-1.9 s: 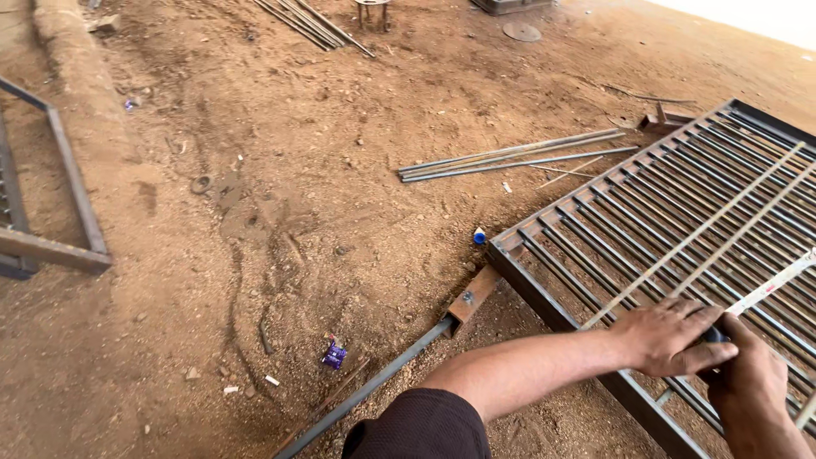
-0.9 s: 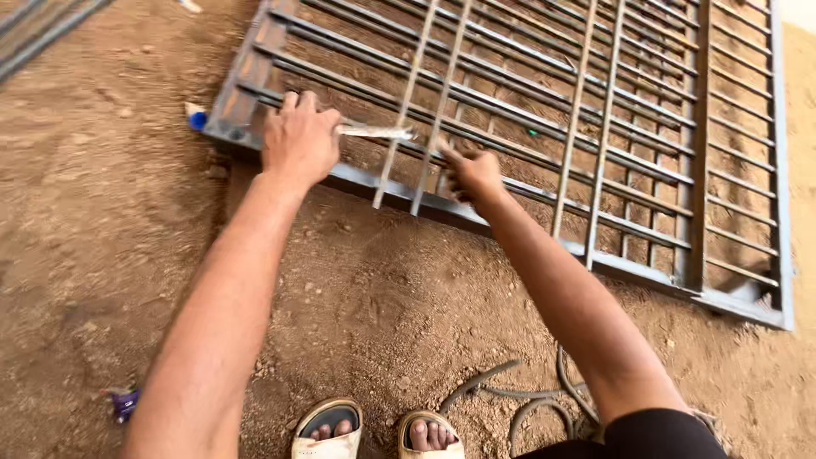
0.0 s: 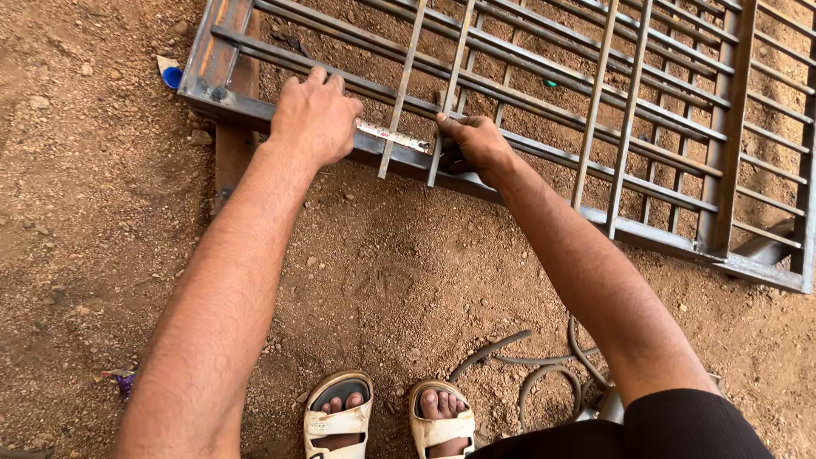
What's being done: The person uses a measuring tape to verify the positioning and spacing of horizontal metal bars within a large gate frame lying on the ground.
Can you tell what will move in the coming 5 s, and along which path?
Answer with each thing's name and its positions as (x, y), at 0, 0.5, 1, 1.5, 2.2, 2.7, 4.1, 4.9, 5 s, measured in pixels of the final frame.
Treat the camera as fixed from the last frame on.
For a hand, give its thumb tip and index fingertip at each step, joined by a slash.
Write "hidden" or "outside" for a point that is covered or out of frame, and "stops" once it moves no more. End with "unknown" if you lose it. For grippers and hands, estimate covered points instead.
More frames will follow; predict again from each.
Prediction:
measuring tape: (375, 131) (379, 135) (380, 134) (383, 136) (387, 138) (388, 140) (397, 140) (573, 132) (581, 134)
thin steel rod with yellow stain: (454, 77) (452, 80) (451, 87) (450, 91) (449, 95) (450, 94) (455, 101) (470, 107) (470, 107)
left hand: (343, 122)/(350, 113) (342, 124)/(343, 122) (344, 125)/(345, 122) (351, 130)/(345, 127) (363, 136)/(352, 126) (367, 140)/(351, 128) (373, 130)/(352, 116) (569, 134)/(574, 138) (584, 141)/(587, 139)
right hand: (440, 119)/(440, 138) (443, 126)/(443, 137) (443, 126)/(446, 141) (442, 128)/(441, 142) (442, 128)/(441, 142) (443, 131)/(442, 145) (448, 128)/(447, 144) (587, 160)/(566, 144) (603, 161)/(591, 143)

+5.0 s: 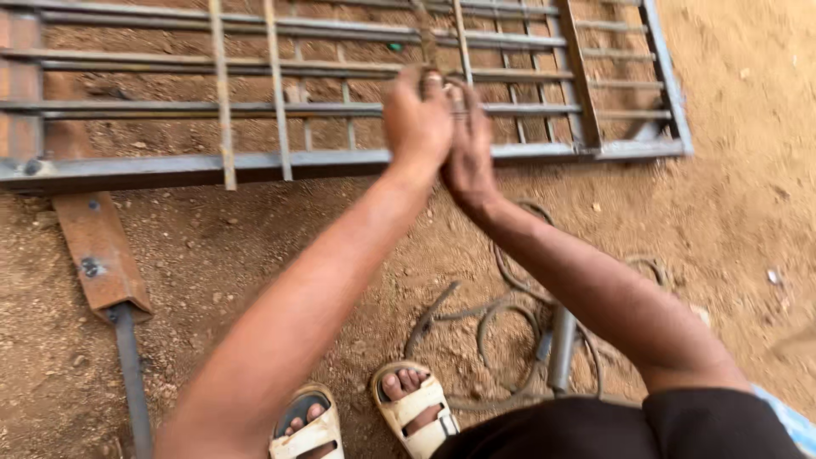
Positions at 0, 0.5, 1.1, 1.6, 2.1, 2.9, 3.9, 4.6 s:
measuring tape: (433, 79) (463, 130) (487, 134) (475, 138) (459, 133) (369, 65) (331, 108) (333, 111)
left hand: (438, 85)/(443, 82) (413, 124)/(419, 116) (391, 142)/(401, 144) (384, 144)/(391, 147) (379, 141)/(387, 147) (119, 32)/(130, 47) (143, 122)/(155, 123) (157, 114)/(168, 118)
right hand: (459, 100)/(448, 85) (464, 142)/(472, 115) (568, 138)/(581, 130) (553, 132)/(563, 128) (538, 129)/(551, 124) (524, 81)/(544, 74) (477, 100)/(497, 91) (477, 110)/(496, 103)

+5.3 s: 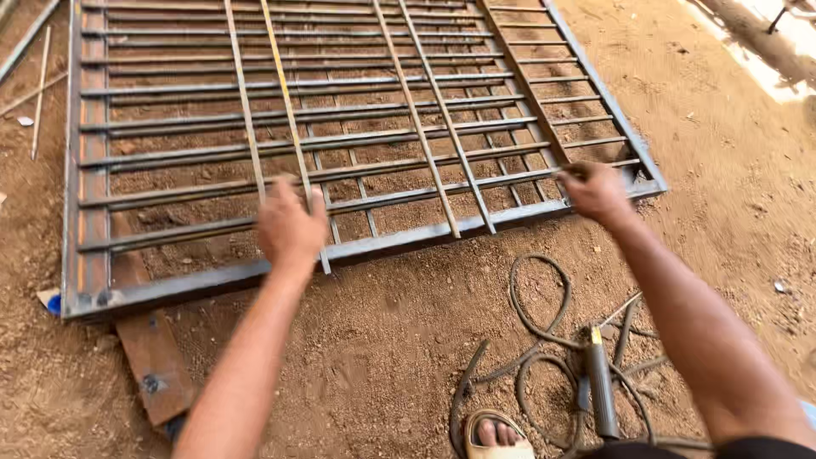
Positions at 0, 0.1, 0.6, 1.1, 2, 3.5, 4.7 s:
measuring tape: (291, 210) (300, 209) (340, 205) (372, 201) hidden (456, 175) (346, 205)
thin rusty steel rod: (411, 102) (411, 102) (411, 102) (411, 102) (388, 139) (493, 105) (493, 105)
thin grey steel rod: (441, 102) (441, 102) (449, 29) (441, 32) (418, 136) (427, 63) (427, 63)
left hand: (309, 182)/(287, 173) (346, 189)/(325, 172) (365, 196)/(347, 173) (397, 198)/(370, 203) (385, 202)/(379, 215) (473, 179)/(451, 165) (309, 213)/(303, 201)
right hand: (549, 169)/(561, 162) (519, 169)/(541, 160) (458, 206)/(466, 202) (444, 188)/(453, 188) (430, 198)/(436, 202) (488, 159)/(455, 159) (537, 172)/(538, 170)

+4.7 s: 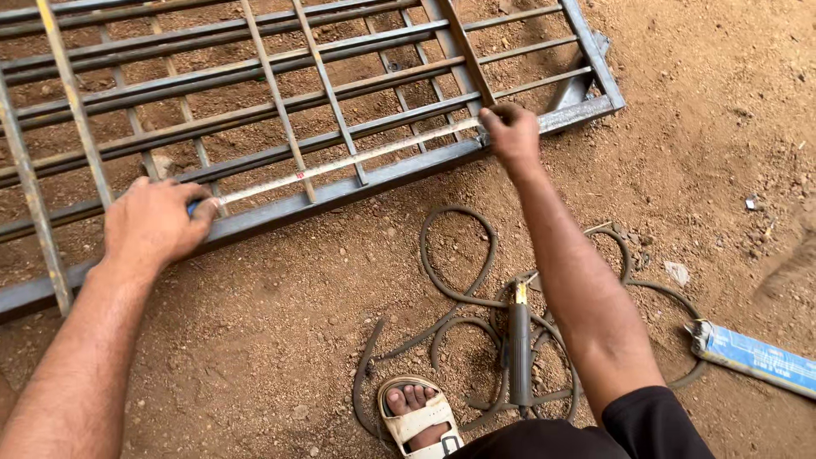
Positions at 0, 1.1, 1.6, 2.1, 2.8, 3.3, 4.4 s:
thin grey steel rod: (326, 84) (328, 117) stops
left hand: (213, 209)/(207, 193) (211, 206)/(199, 207) stops
right hand: (483, 111)/(487, 107) (359, 186)/(369, 183) (359, 184)/(367, 183) (353, 188)/(364, 185) stops

